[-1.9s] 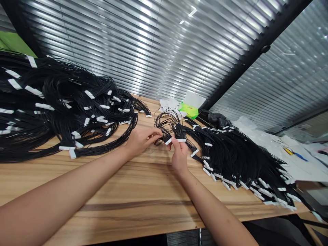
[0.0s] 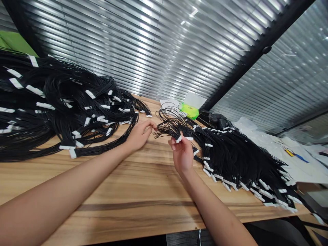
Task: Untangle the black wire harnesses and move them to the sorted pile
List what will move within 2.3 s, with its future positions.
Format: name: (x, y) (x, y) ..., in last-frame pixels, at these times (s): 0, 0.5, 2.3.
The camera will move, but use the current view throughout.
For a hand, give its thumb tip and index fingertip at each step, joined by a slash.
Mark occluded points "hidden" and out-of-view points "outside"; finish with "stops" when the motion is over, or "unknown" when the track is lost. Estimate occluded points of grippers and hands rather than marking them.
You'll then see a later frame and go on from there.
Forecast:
black wire harness with white connectors: (173, 125) (166, 125) (160, 129)
left hand: (151, 128)/(155, 128) (159, 129)/(155, 126) (158, 133)/(161, 128)
right hand: (182, 134)/(178, 140) (169, 142)/(164, 148) (164, 142)/(158, 149)

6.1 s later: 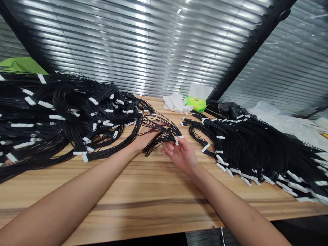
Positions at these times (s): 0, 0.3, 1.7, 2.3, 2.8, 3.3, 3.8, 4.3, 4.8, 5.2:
black wire harness with white connectors: (160, 133) (159, 134) (164, 128) (174, 122) (174, 122) (181, 118) (177, 121) (165, 125) (163, 126) (159, 129)
right hand: (174, 136)/(174, 145) (170, 140)/(170, 148) (170, 143)/(168, 153) (177, 135)/(176, 148) (177, 134)/(175, 146) (184, 131)/(179, 134) (177, 136)/(170, 139) (165, 144)/(160, 150) (165, 143)/(160, 151) (165, 145)/(160, 156)

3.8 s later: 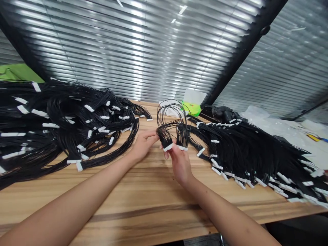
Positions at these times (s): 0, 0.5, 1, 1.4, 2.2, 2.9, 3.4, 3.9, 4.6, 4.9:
black wire harness with white connectors: (172, 126) (161, 130) (159, 131) (156, 135) (152, 137) (153, 136) stops
left hand: (161, 134)/(165, 140) (163, 136)/(160, 134) (154, 127)/(158, 123) (149, 127)/(155, 119) (159, 146)/(159, 140) (155, 131)/(157, 130) (167, 148)/(166, 148) (166, 145)/(168, 144) (165, 143)/(163, 143) (165, 140)/(162, 143)
right hand: (172, 142)/(166, 144) (161, 149)/(157, 155) (161, 149)/(156, 156) (161, 151)/(156, 162) (163, 147)/(160, 156) stops

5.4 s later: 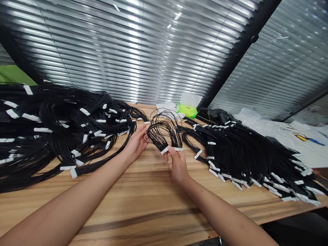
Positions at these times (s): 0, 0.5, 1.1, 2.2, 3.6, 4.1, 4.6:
black wire harness with white connectors: (165, 132) (167, 131) (165, 133) (159, 136) (150, 139) (154, 139) (150, 140)
left hand: (150, 129)/(150, 126) (155, 139)/(156, 139) (158, 144)/(155, 147) (154, 134)/(147, 133) (159, 145)/(157, 145) (163, 147)/(160, 147) (155, 136)/(155, 143)
right hand: (169, 145)/(165, 156) (169, 145)/(167, 158) (169, 141)/(168, 154) (162, 148)/(159, 158) (164, 147)/(163, 157) (162, 149)/(157, 157) (159, 151)/(155, 158)

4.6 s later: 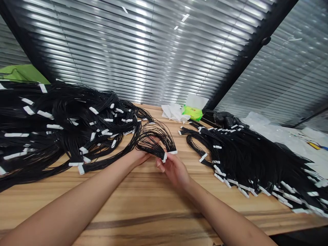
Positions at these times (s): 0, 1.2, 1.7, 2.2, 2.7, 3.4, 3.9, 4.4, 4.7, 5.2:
black wire harness with white connectors: (156, 140) (169, 133) (177, 131) (172, 134) (172, 132) (178, 130) (167, 131) (163, 134) (161, 134) (156, 138)
left hand: (160, 137)/(160, 143) (158, 135)/(159, 130) (158, 137)/(165, 136) (159, 140)/(168, 142) (165, 144)/(166, 145) (165, 143)/(161, 148) (155, 131)/(158, 132) (156, 132)/(153, 131) (153, 128)/(151, 123) (151, 129)/(154, 124)
right hand: (165, 152)/(161, 159) (172, 147)/(167, 154) (176, 145)/(173, 154) (175, 144)/(171, 152) (172, 146)/(169, 155) (183, 136)/(181, 140) (174, 144)/(176, 152) (168, 149)/(168, 158) (169, 148)/(170, 158) (174, 145)/(178, 156)

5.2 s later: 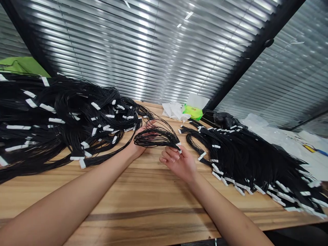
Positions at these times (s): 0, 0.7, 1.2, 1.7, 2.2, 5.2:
black wire harness with white connectors: (157, 135) (164, 127) (155, 139) (158, 133) (162, 129) (157, 139)
left hand: (151, 127)/(155, 121) (152, 126)/(153, 123) (163, 142)/(165, 142) (160, 133)/(158, 130) (157, 130)/(156, 132) unknown
right hand: (175, 142)/(178, 153) (181, 138)/(181, 144) (168, 147)/(171, 157) (175, 140)/(177, 146) (175, 141)/(175, 146) (166, 147)/(162, 156)

